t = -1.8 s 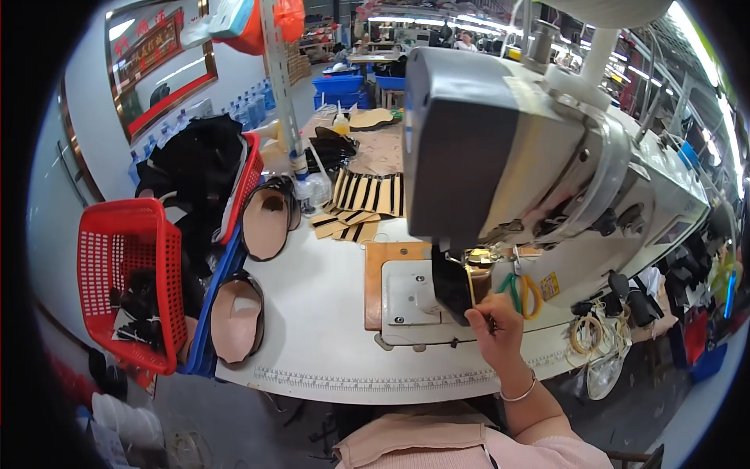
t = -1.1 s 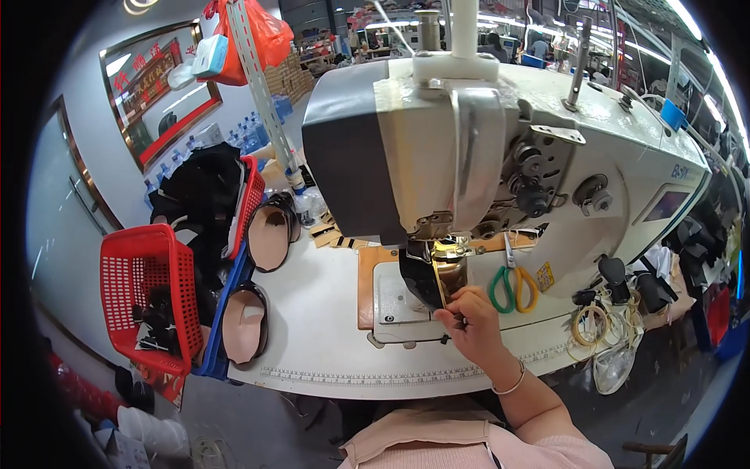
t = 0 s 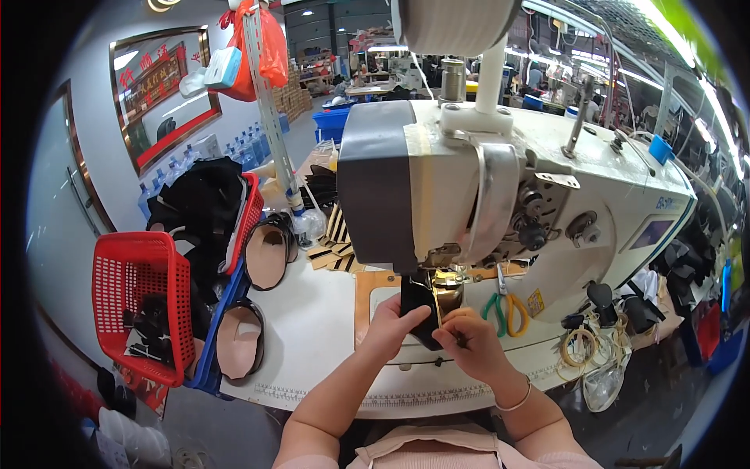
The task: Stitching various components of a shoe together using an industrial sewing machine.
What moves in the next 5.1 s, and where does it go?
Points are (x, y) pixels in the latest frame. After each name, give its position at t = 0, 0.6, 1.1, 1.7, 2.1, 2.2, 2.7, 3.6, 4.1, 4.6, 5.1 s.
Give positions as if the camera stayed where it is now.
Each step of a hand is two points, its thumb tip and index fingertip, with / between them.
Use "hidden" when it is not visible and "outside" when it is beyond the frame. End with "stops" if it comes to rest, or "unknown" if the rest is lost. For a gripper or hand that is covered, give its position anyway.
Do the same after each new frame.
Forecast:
black patent shoe upper with tan lining: (421, 308) (419, 311) (416, 301) (416, 300) (420, 309) (420, 308) (426, 313) (424, 324) (433, 324) (437, 331) (434, 334)
small thread snips: (461, 339) (456, 327) (459, 326) (457, 324) (457, 336) (457, 334) (459, 321) (456, 329) (494, 324) (471, 313) hidden
left hand: (424, 310)/(426, 302) (422, 294)/(422, 289) (425, 317)/(419, 296) (423, 309)/(416, 293) (419, 301)/(416, 288) (418, 299)/(415, 286) (410, 294)/(408, 289) (418, 299)/(417, 294) (424, 310)/(409, 295) (424, 299)/(421, 296) (424, 302)/(421, 301)
right hand: (435, 338)/(444, 338) (433, 320)/(441, 324) (436, 321)/(441, 318) (433, 316)/(436, 316) (436, 329)/(445, 329) (435, 327)/(442, 326) (439, 318)/(443, 317) (436, 320)/(440, 315) (477, 329)/(483, 306) (462, 321)/(469, 293) (444, 309)/(450, 296)

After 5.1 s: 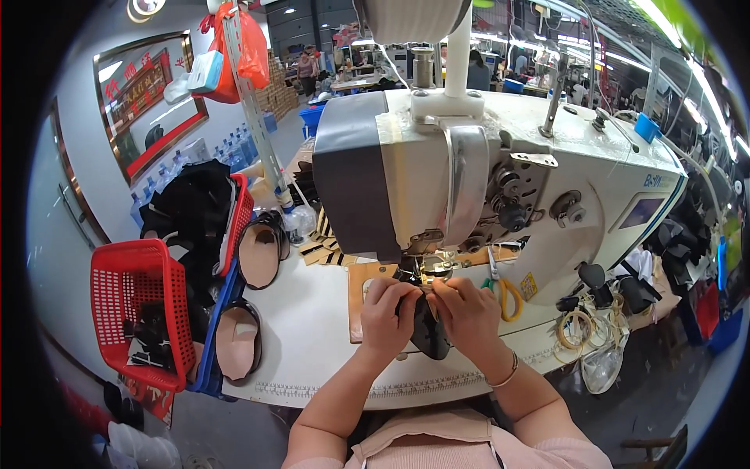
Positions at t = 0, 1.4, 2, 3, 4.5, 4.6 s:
black patent shoe upper with tan lining: (427, 322) (417, 310) (421, 310) (428, 290) stops
small thread snips: hidden (470, 300) (485, 279) hidden hidden hidden
left hand: (415, 291)/(412, 290) (409, 278)/(401, 270) (405, 287)/(397, 277) (269, 369)/(250, 373) (257, 410)/(241, 415) (254, 407)/(238, 412)
right hand: (435, 297)/(439, 284) (455, 296)/(455, 285) (478, 285)/(479, 281) (502, 368)/(501, 356) stops

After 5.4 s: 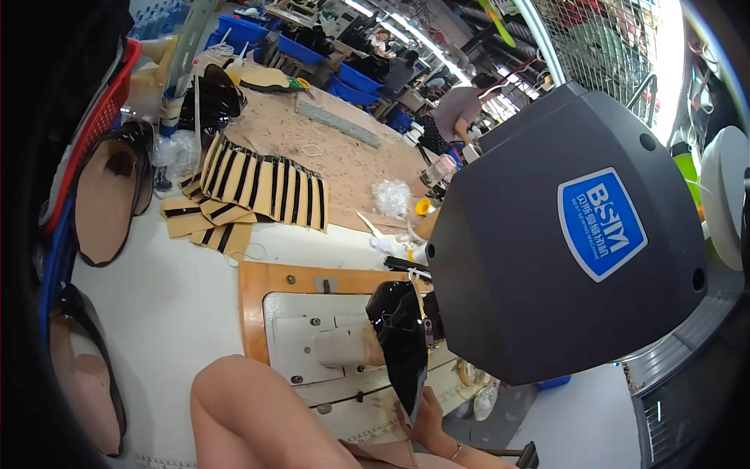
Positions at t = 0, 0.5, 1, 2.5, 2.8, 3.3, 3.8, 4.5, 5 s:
black patent shoe upper with tan lining: (401, 344) (401, 344) (401, 344) (397, 376) (398, 376) (398, 377) (456, 391) (81, 397) (82, 389)
small thread snips: hidden hidden hidden (459, 366) (440, 368) (448, 332) (475, 349) (395, 407) (400, 386)
right hand: (400, 407)/(405, 400) (409, 406)/(408, 394) (410, 405)/(408, 395) (413, 345)/(426, 337) (403, 355)/(410, 347) (425, 318)/(423, 308) (481, 329)/(474, 320) (383, 401)/(391, 387) (388, 402)/(392, 391)

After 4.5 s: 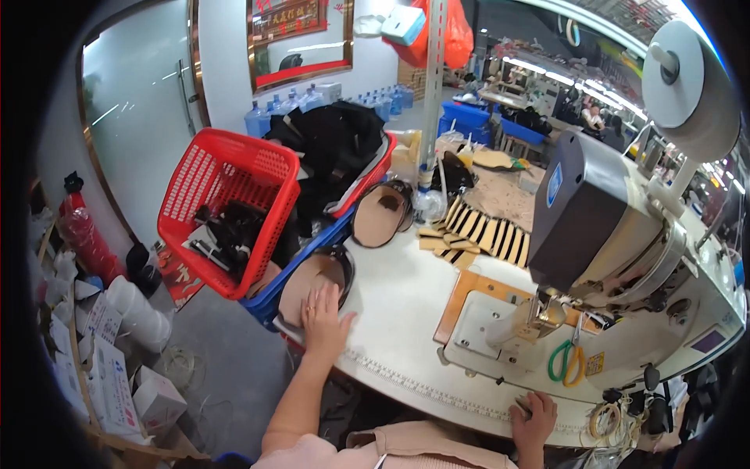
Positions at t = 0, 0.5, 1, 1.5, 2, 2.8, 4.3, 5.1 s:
black patent shoe upper with tan lining: (379, 215) (379, 215) (392, 233) (390, 224) (499, 391) (506, 388) (560, 379) (555, 337)
small thread snips: (523, 408) (537, 399) (536, 399) (540, 404) (569, 397) stops
left hand: (351, 312)/(337, 286) (423, 220)/(400, 199) (429, 230)/(414, 219) (406, 234)/(399, 234) (484, 377)/(494, 373) (488, 410)/(493, 401) (517, 379)/(527, 374) (517, 328)/(525, 315)
right hand: (518, 409)/(531, 398) (522, 417)/(530, 408) (526, 412)/(535, 402) (540, 409)/(541, 401) (513, 380)/(523, 353) (488, 420)/(508, 397) (559, 381)/(564, 367) (561, 333)/(562, 318)

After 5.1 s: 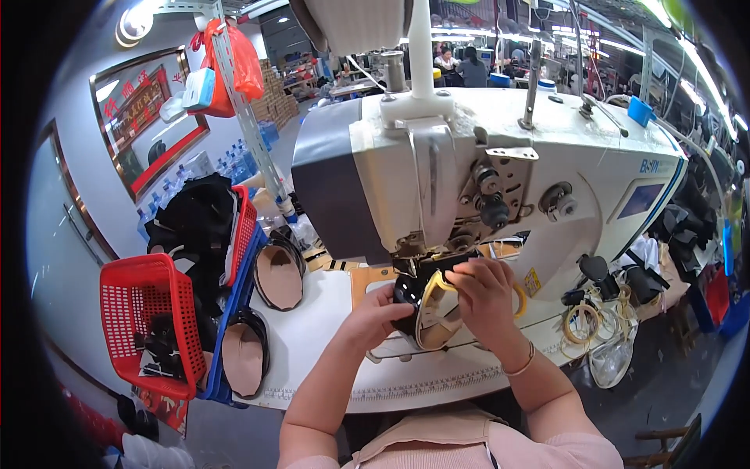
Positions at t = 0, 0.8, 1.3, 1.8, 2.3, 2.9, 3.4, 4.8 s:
black patent shoe upper with tan lining: (431, 305) (423, 291) (424, 293) (426, 295) (428, 290) (418, 297) stops
left hand: (410, 307)/(417, 290) (414, 278)/(409, 264) (415, 279)/(410, 264) (416, 281)/(412, 264) (412, 280)/(406, 261) (422, 321)/(410, 300) (419, 314)/(409, 294) (407, 285)/(404, 276)
right hand: (462, 287)/(451, 275) (441, 274)/(443, 266) (436, 286)/(434, 267) (433, 291)/(432, 273) (456, 277)/(457, 267) (437, 327)/(446, 322) (430, 327)/(436, 323) (431, 313)/(431, 307)

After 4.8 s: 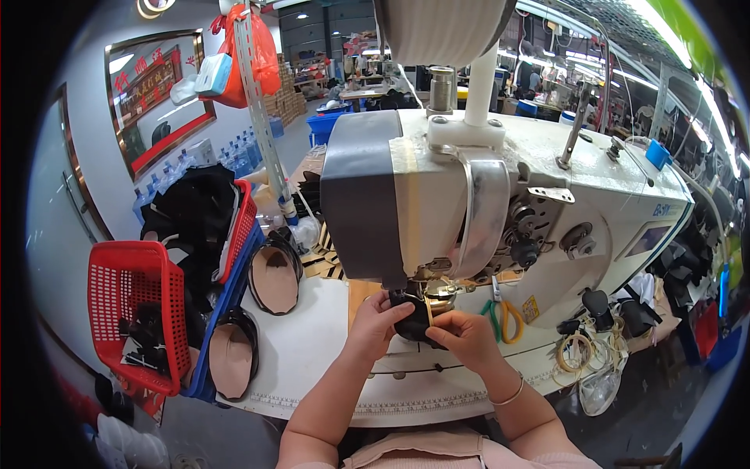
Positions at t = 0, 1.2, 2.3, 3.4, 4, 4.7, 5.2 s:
black patent shoe upper with tan lining: (417, 317) (420, 328) (424, 326) (434, 332) (435, 337) (436, 327) (438, 330)
small thread snips: hidden hidden (472, 288) (490, 370) stops
left hand: (408, 302)/(404, 292) (413, 310)/(410, 304) (423, 325)/(411, 314) (429, 329)/(424, 312) (421, 334)/(419, 328) (416, 306)/(411, 303) (419, 317)/(410, 309)
right hand: (430, 332)/(430, 326) (430, 328)/(445, 317) (463, 292)/(471, 287) (451, 320)/(459, 315) (454, 323)/(459, 320) (454, 300)/(460, 289) (454, 299)/(460, 289)

